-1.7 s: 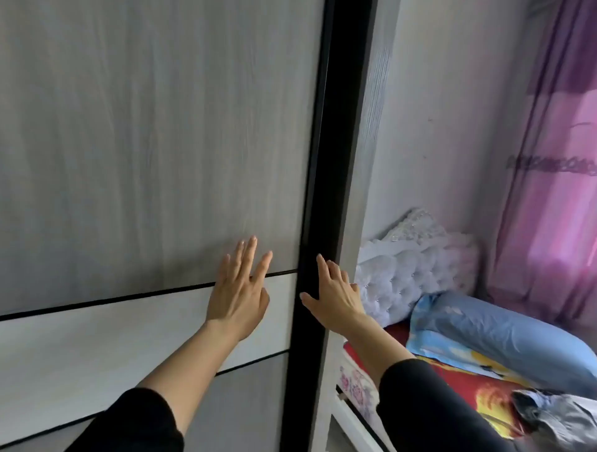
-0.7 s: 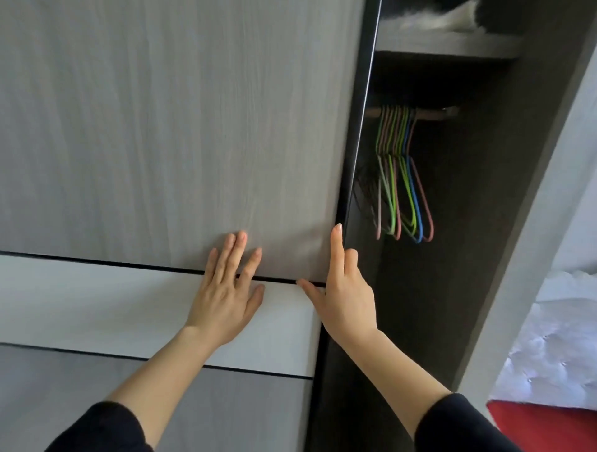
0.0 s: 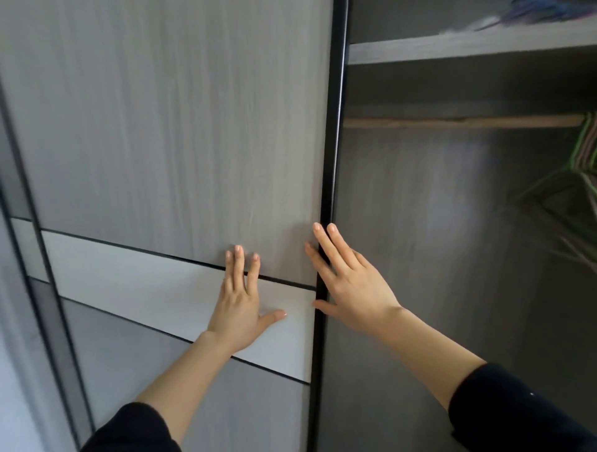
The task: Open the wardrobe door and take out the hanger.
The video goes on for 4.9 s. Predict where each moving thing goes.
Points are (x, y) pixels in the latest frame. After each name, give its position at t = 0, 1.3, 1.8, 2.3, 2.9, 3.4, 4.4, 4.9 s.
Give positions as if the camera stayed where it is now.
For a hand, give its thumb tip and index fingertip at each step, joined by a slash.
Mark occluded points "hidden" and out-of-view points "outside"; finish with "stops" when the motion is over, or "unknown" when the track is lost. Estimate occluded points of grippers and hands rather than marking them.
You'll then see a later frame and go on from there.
grey sliding wardrobe door: (177, 205) (115, 203) hidden hidden hidden hidden hidden hidden
light green hanger: (569, 182) (569, 182) (569, 182) (569, 205) (568, 205) (522, 203) (497, 218) outside
left hand: (287, 310)/(247, 253) (269, 275)/(274, 232) (460, 224)/(463, 187) (481, 158)/(490, 111) (479, 152)/(489, 111) (471, 147)/(488, 112) (451, 168)/(456, 140) (541, 392)/(551, 391)
right hand: (315, 307)/(315, 245) (314, 259)/(315, 235) (513, 237)/(519, 217) (590, 176)/(589, 175) (566, 158)/(570, 166) (505, 156)/(507, 163) (493, 187)/(505, 201) outside

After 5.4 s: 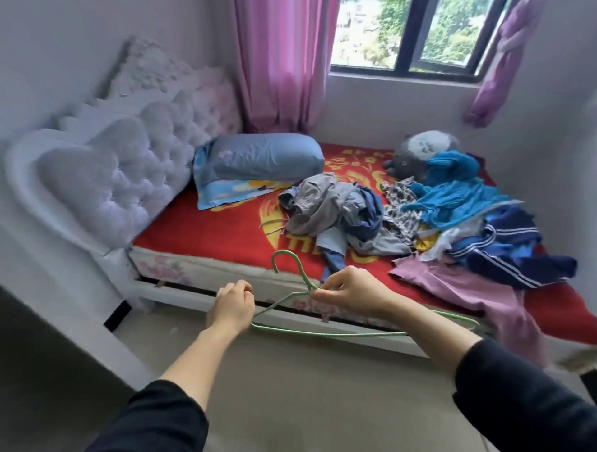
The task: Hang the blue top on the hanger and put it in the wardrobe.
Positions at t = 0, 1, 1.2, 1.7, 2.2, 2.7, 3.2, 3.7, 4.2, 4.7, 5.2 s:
light green hanger: (336, 309) (498, 208) (504, 202) (482, 198) (484, 186) (474, 191) (495, 162) (499, 129) (511, 107) (504, 128) (480, 120)
turquoise blue top: (452, 191) (452, 191) (452, 191) (459, 194) (468, 171) (464, 180) (462, 179) (456, 160) (441, 148) (427, 171) (433, 176)
left hand: (243, 290)/(248, 289) (440, 206)/(440, 210) (444, 208)/(442, 211) (433, 219)/(430, 224) (446, 183)/(452, 181) (454, 177)/(454, 184) (454, 191)/(452, 195) (448, 97)/(442, 115) (463, 63)/(470, 63) (444, 102)/(450, 100) (457, 109)/(456, 106)
right hand: (309, 293)/(324, 303) (500, 193)/(506, 200) (504, 187)/(507, 191) (484, 197)/(484, 201) (480, 177)/(481, 181) (451, 184)/(458, 180) (476, 158)/(488, 154) (495, 129)/(496, 130) (507, 84)/(506, 94) (516, 111)/(516, 118) (485, 104)/(487, 109)

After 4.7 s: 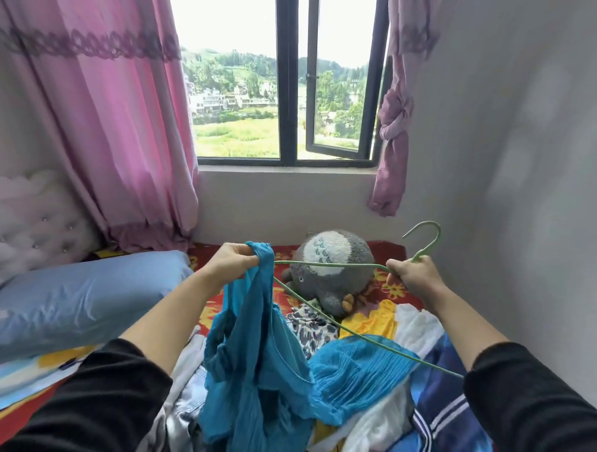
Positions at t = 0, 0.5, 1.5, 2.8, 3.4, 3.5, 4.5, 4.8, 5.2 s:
light green hanger: (373, 298) (322, 298) (291, 288) (282, 304) (275, 298) (266, 294) hidden hidden hidden
turquoise blue top: (275, 363) (282, 380) (273, 404) (300, 378) (274, 382) (271, 377) hidden hidden hidden
left hand: (258, 260)/(266, 258) (276, 279)/(274, 273) (255, 271)/(250, 283) (243, 306)/(242, 313) (240, 292)/(238, 300) (232, 290)/(230, 300) unknown
right hand: (387, 265)/(386, 282) (328, 259)/(329, 277) (340, 390)/(341, 388) (396, 309)/(397, 300) (334, 279)/(330, 272) (325, 283)/(321, 271) unknown

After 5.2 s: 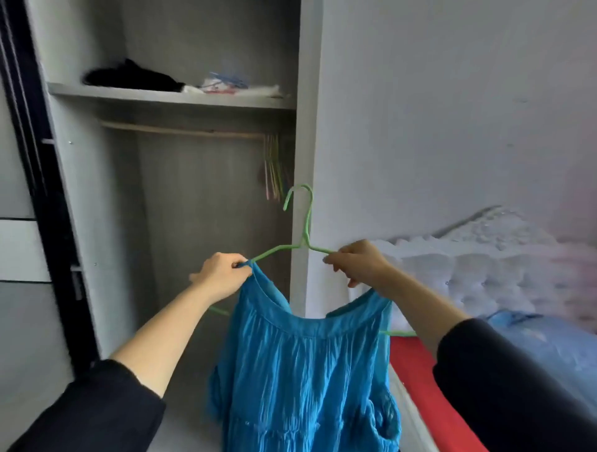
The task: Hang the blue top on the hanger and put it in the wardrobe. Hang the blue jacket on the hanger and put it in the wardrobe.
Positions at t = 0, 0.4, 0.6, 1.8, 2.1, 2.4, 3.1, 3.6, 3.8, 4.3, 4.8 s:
light green hanger: (303, 270) (222, 239) (200, 220) (137, 162) (117, 167) (102, 166) (100, 159) hidden hidden hidden hidden
turquoise blue top: (308, 377) (219, 303) (197, 267) (120, 183) (115, 188) (109, 188) (142, 171) stops
pink hanger: hidden (272, 176) (272, 176) (272, 176) (272, 176) (272, 176) (272, 176) (276, 178) (280, 178) (262, 167) (250, 211)
left hand: (247, 268)/(254, 270) (194, 253)/(196, 236) (182, 229)/(183, 216) (114, 132)/(112, 119) (107, 123)/(111, 111) (106, 125)/(113, 116) (176, 138)/(181, 125) (210, 138)/(215, 132) (210, 137)/(215, 131) (210, 137)/(215, 129) (213, 183)/(218, 172)
right hand: (325, 258)/(335, 273) (239, 230)/(239, 235) (215, 213)/(209, 215) (141, 155)/(136, 155) (118, 160)/(115, 160) (103, 158)/(103, 159) (188, 163)/(189, 162) (256, 164)/(262, 153) (263, 165)/(266, 158) (245, 147)/(245, 152) (232, 186)/(230, 192)

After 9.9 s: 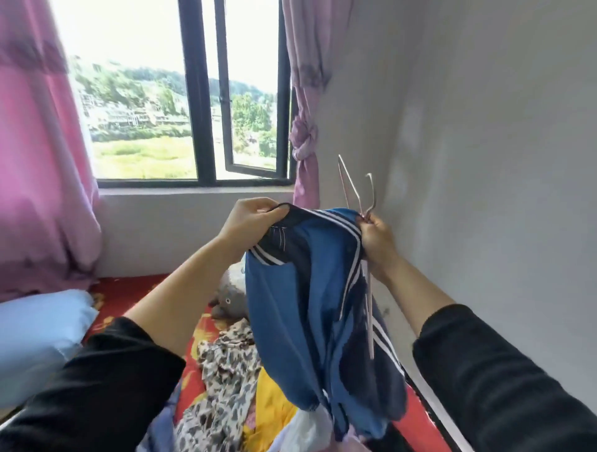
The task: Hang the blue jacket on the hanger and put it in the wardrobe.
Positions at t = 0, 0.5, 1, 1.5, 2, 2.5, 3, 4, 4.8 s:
pink hanger: (364, 247) (320, 298) (328, 305) (338, 351) (296, 369) (281, 390) (287, 415) (269, 381) (231, 315)
blue jacket with striped navy sleeves: (322, 312) (258, 373) (270, 401) (266, 419) (267, 422) (256, 430) (250, 442) (252, 424) (242, 392)
left hand: (288, 208)/(288, 214) (207, 308)/(210, 320) (231, 300)/(212, 327) (225, 314)/(211, 333) (232, 319)/(212, 349) (251, 369)/(237, 380) (231, 371)/(223, 371) (206, 353)/(199, 353) (173, 329)/(173, 335)
right hand: (355, 220)/(345, 219) (314, 283)/(313, 286) (327, 281)/(328, 302) (348, 321)/(354, 341) (301, 326)/(305, 348) (280, 333)/(284, 366) (277, 391)/(270, 394) (351, 350)/(341, 345) (263, 327)/(266, 337)

